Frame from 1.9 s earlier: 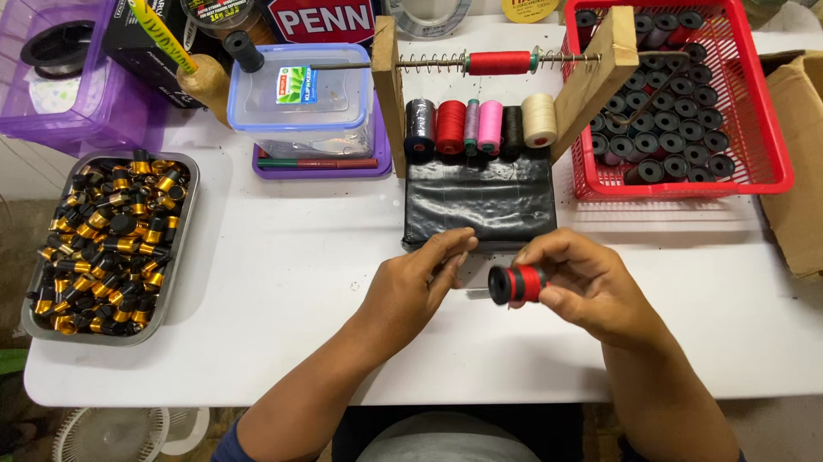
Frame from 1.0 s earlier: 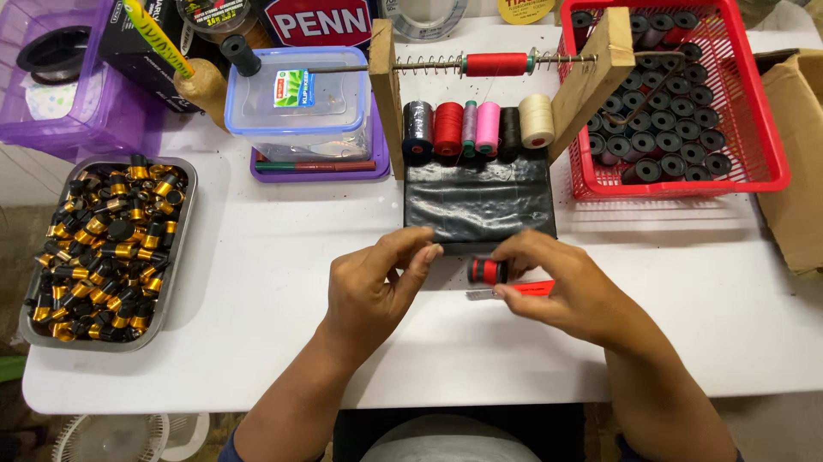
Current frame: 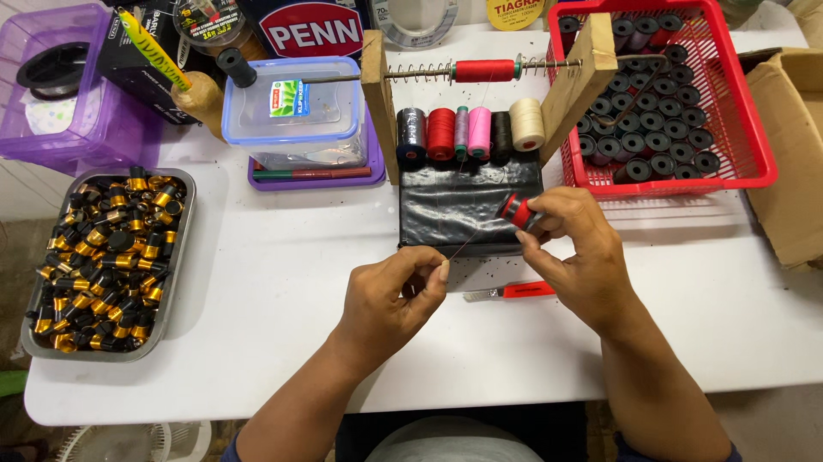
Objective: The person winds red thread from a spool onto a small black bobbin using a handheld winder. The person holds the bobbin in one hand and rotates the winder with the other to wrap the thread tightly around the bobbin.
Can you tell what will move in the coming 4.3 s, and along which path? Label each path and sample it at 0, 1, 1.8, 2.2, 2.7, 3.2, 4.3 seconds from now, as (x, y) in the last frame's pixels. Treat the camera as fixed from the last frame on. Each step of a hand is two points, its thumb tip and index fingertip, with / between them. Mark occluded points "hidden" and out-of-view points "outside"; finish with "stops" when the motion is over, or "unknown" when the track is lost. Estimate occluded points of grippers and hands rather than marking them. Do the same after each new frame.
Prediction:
small black bobbin wrapped with red thread: (521, 213) (517, 230) (480, 291) (504, 232) (515, 219) (525, 217) (490, 326)
left hand: (443, 267)/(443, 267) (456, 262)/(458, 256) (420, 240)/(417, 218) (435, 258)/(434, 261) (443, 263)/(445, 264) (456, 263)/(455, 260) (434, 245)/(441, 218)
right hand: (525, 231)/(534, 203) (533, 247)/(534, 218) (493, 310)/(482, 279) (509, 253)/(513, 226) (521, 239)/(528, 211) (530, 241)/(544, 206) (507, 335)/(489, 313)

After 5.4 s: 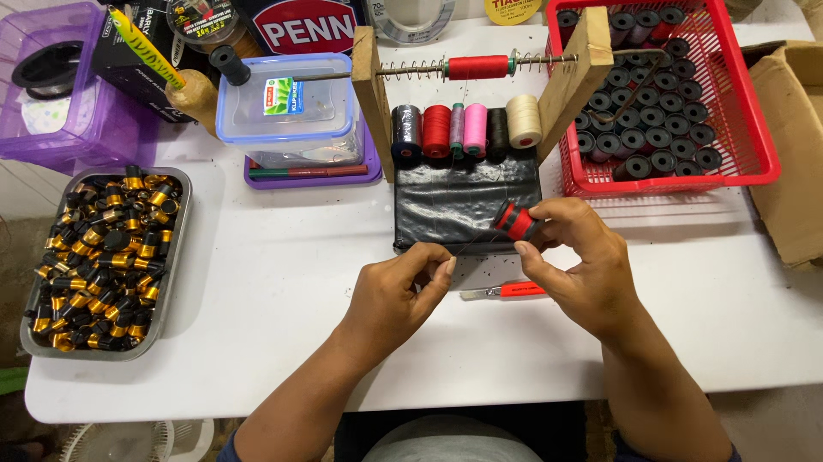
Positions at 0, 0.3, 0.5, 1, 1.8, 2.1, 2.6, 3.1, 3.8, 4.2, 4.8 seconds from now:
small black bobbin wrapped with red thread: (516, 222) (511, 229) (514, 222) (509, 232) (482, 283) (501, 232) (514, 220) (519, 219) (516, 231) (511, 248) (485, 250)
left hand: (449, 264)/(449, 265) (455, 265)/(455, 262) (453, 265)/(453, 262) (455, 264)/(459, 257) (429, 250)/(432, 241) (444, 268)/(444, 271) (449, 266)/(449, 268) (456, 267)/(455, 264) (458, 269)/(465, 244) (453, 266)/(464, 240) (434, 258)/(436, 257)
right hand: (524, 244)/(534, 212) (517, 253)/(526, 220) (520, 246)/(531, 213) (524, 252)/(526, 224) (498, 298)/(488, 270) (506, 253)/(509, 222) (520, 242)/(520, 214) (522, 240)/(534, 209) (525, 250)/(532, 218) (523, 261)/(522, 230) (490, 273)/(491, 241)

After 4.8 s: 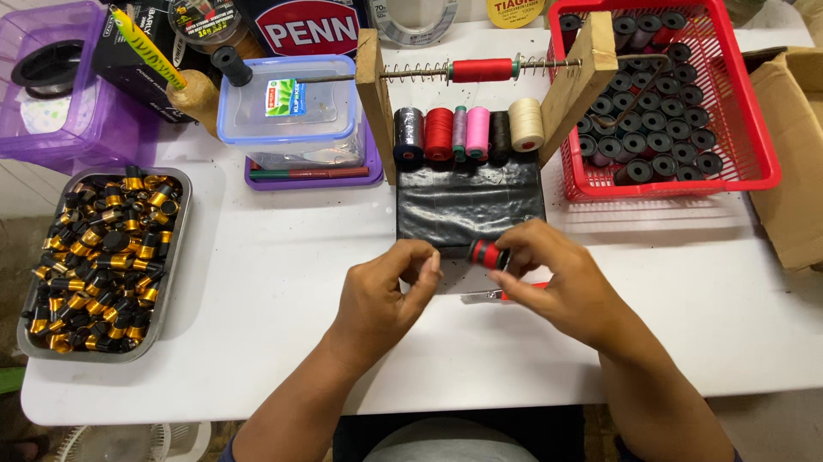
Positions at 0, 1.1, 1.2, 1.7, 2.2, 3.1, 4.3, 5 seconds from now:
small black bobbin wrapped with red thread: (489, 254) (515, 227) (517, 229) (525, 235) (485, 334) (510, 229) (517, 238) (488, 339)
left hand: (438, 262)/(440, 261) (458, 266)/(460, 253) (460, 267)/(460, 252) (456, 267)/(463, 247) (442, 254)/(451, 228) (446, 271)/(448, 278) (459, 270)/(463, 263) (445, 262)/(458, 243)
right hand: (494, 278)/(495, 246) (521, 251)/(536, 221) (522, 252)/(536, 221) (540, 253)/(542, 225) (500, 344)/(490, 323) (515, 246)/(521, 222) (531, 256)/(532, 231) (509, 349)/(494, 322)

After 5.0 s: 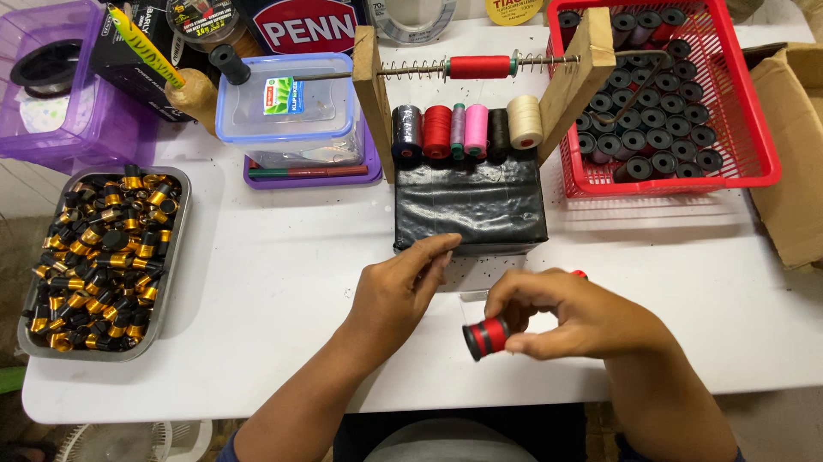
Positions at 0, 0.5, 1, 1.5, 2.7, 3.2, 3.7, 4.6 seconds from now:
small black bobbin wrapped with red thread: (486, 336) (491, 272) (508, 232) (517, 224) (515, 247) (481, 323) (506, 233) (516, 222)
left hand: (443, 259)/(455, 240) (437, 263)/(437, 262) (446, 273)/(446, 274) (450, 271)/(449, 270) (458, 272)/(463, 248) (439, 254)/(442, 222) (442, 265)/(442, 266) (449, 267)/(451, 266)
right hand: (506, 346)/(492, 319) (500, 294)/(496, 262) (515, 254)/(521, 228) (519, 246)/(533, 221) (535, 261)/(530, 232) (491, 339)/(493, 316) (512, 257)/(517, 228) (521, 245)/(533, 216)

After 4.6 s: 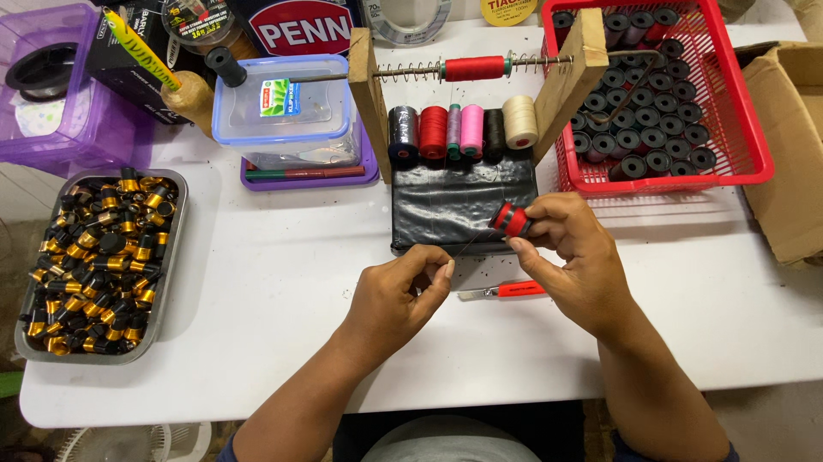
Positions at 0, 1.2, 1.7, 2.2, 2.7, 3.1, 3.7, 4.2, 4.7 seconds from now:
small black bobbin wrapped with red thread: (512, 221) (505, 231) (480, 332) (500, 237) (506, 225) (513, 219) (510, 230) (508, 253) (475, 286)
left hand: (446, 266)/(448, 265) (454, 270)/(457, 242) (435, 255)/(444, 224) (433, 262)/(433, 266) (442, 267)/(439, 270) (444, 265)/(443, 269) (450, 266)/(452, 259) (450, 268)/(455, 244) (421, 249)/(422, 226)
right hand: (517, 244)/(529, 215) (518, 250)/(518, 223) (499, 340)/(484, 315) (499, 261)/(503, 228) (514, 244)/(520, 218) (516, 241)/(529, 215) (517, 253)/(526, 223) (522, 272)/(518, 242) (487, 307)/(477, 275)

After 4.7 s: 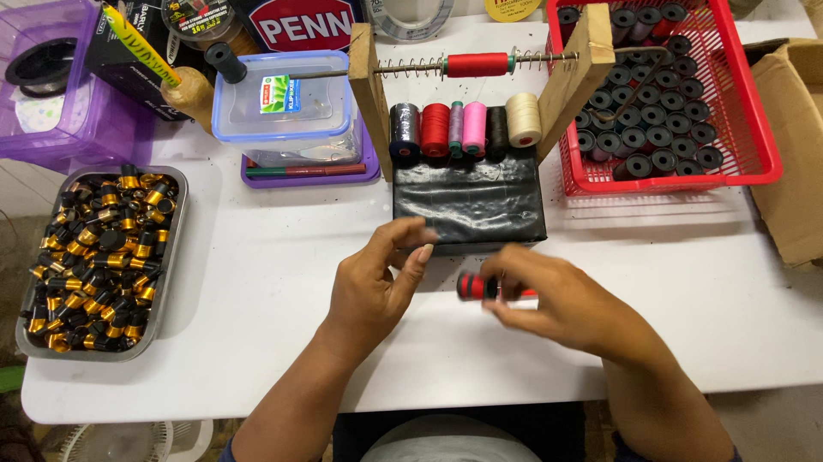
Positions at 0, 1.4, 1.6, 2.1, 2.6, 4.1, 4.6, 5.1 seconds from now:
small black bobbin wrapped with red thread: (477, 286) (523, 214) (524, 215) (520, 236) (482, 328) (471, 218) (454, 211) (460, 215)
left hand: (423, 248)/(424, 225) (445, 267)/(445, 268) (447, 268)/(449, 267) (450, 267)/(455, 259) (440, 253)/(451, 233) (448, 271)/(452, 230) (436, 267)/(440, 219) (442, 271)/(447, 222)
right hand: (490, 308)/(480, 275) (526, 234)/(543, 209) (525, 242)/(544, 211) (535, 254)/(532, 225) (500, 342)/(488, 311) (480, 236)/(471, 206) (455, 229)/(444, 194) (458, 220)/(448, 199)

